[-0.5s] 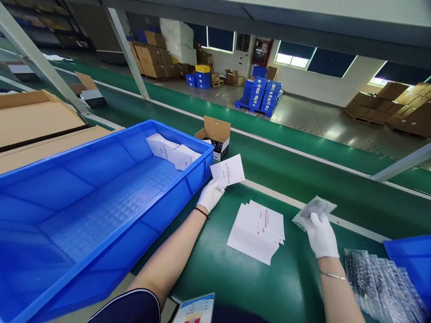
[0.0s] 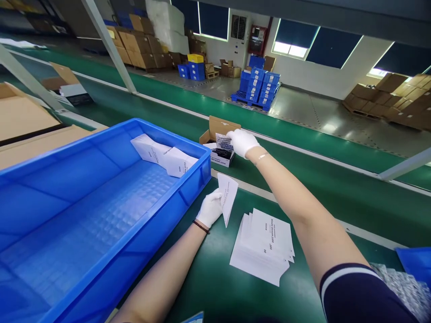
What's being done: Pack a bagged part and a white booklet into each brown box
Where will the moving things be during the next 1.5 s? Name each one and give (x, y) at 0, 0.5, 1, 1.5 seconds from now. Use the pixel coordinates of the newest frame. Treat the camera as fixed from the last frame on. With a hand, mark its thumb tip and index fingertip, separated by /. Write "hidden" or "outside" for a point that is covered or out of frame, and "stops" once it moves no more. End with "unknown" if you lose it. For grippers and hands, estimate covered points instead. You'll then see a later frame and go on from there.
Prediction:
bubble-wrap bagged part: (225, 142) (223, 152) (235, 157) hidden
white booklet: (227, 196) (237, 182) (238, 182) (250, 162)
left hand: (223, 196)/(226, 189) (225, 190)/(228, 184) (224, 187)/(226, 182) (226, 190)/(230, 183)
right hand: (235, 143)/(229, 140) (224, 153)/(226, 151) (229, 188)/(224, 188) (238, 169)/(239, 158)

